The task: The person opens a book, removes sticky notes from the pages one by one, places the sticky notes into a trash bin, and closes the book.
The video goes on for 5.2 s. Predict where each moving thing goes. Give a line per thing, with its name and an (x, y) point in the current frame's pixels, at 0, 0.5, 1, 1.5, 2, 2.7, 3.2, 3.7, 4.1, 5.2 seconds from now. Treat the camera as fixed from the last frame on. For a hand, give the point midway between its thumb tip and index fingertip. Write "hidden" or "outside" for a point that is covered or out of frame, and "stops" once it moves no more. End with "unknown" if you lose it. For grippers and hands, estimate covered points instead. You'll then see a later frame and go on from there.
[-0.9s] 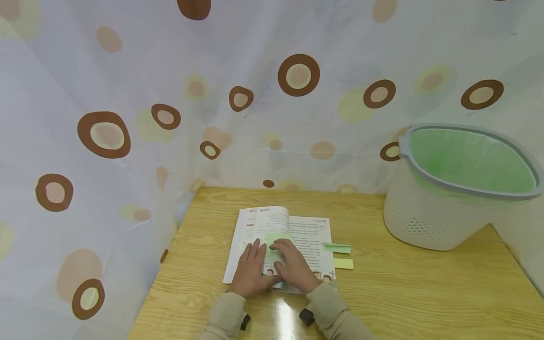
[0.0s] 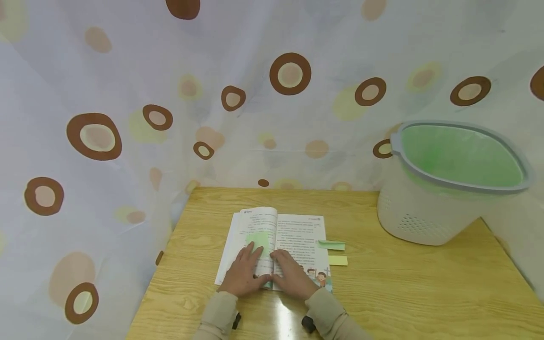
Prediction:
green square sticky note: (258, 243) (258, 243) (258, 243) (259, 245) (262, 244) (272, 227) (293, 221) (313, 207) (346, 185) (437, 160)
left hand: (272, 256) (269, 257) (269, 257) (270, 258) (269, 256) (268, 258) (267, 255) (279, 261) (277, 264) (281, 266)
right hand: (276, 261) (281, 261) (277, 232) (273, 235) (278, 236) (287, 221) (310, 215) (332, 205) (362, 189) (451, 167)

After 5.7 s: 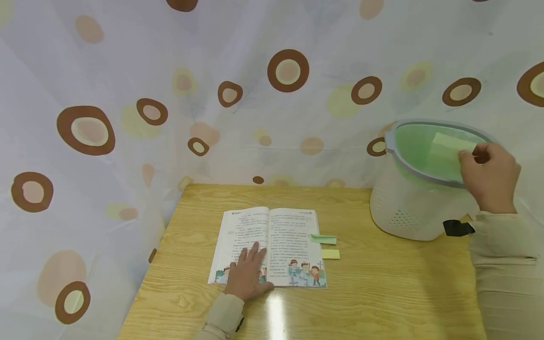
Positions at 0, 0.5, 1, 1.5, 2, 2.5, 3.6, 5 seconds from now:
narrow green sticky note: (324, 239) (324, 239) (324, 239) (324, 239) (324, 239) (319, 238) (316, 236) (368, 165)
right hand: (465, 154) (463, 152) (462, 144) (390, 167) (327, 217) (325, 229) (321, 236) (377, 165)

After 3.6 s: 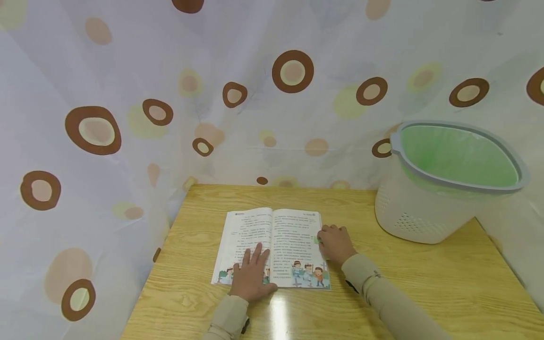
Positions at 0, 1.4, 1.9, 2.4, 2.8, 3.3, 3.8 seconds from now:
narrow green sticky note: (320, 237) (373, 167) (473, 142) (463, 157) hidden hidden hidden
right hand: (324, 238) (382, 167) (482, 138) (477, 151) (473, 152) (452, 166) (393, 207)

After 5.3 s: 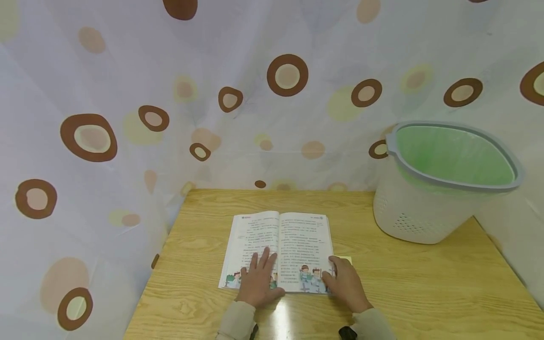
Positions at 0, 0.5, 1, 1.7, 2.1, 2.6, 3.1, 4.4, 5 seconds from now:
narrow yellow sticky note: (346, 259) (346, 259) (346, 259) (346, 259) (346, 259) (346, 259) (346, 259) (331, 252) (332, 251)
right hand: (331, 260) (333, 250) (315, 253) (273, 270) (275, 275) (292, 278) (301, 283) (341, 249) (341, 250)

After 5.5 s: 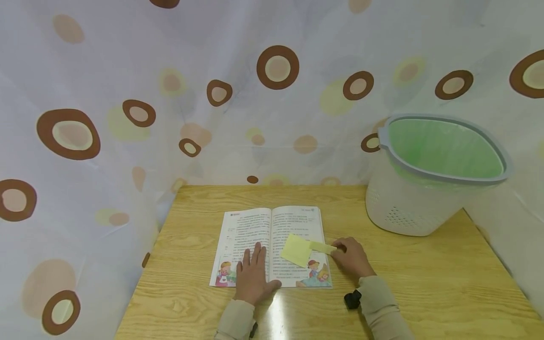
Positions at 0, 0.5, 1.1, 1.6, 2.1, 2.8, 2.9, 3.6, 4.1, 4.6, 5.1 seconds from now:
narrow yellow sticky note: (323, 247) (327, 246) (335, 242) (353, 216) (443, 162) (453, 160) (453, 160) hidden hidden hidden hidden
right hand: (336, 247) (340, 247) (347, 244) (367, 221) (457, 173) (474, 165) (473, 164) (467, 163) (445, 182) (329, 239) (314, 245)

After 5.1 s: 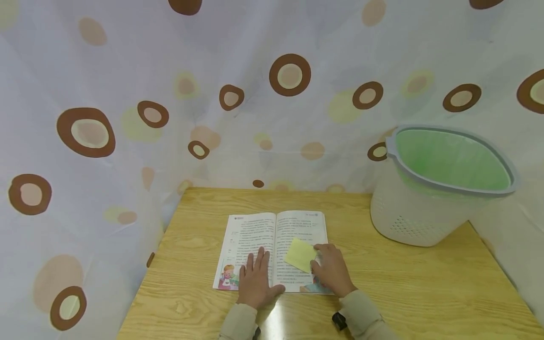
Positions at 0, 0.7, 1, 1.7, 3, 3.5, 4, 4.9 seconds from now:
yellow square sticky note: (301, 255) (300, 256) (300, 255) (300, 258) (307, 256) (341, 234) (410, 188) (451, 161)
right hand: (318, 251) (312, 255) (312, 255) (311, 258) (319, 258) (351, 238) (423, 195) (470, 164)

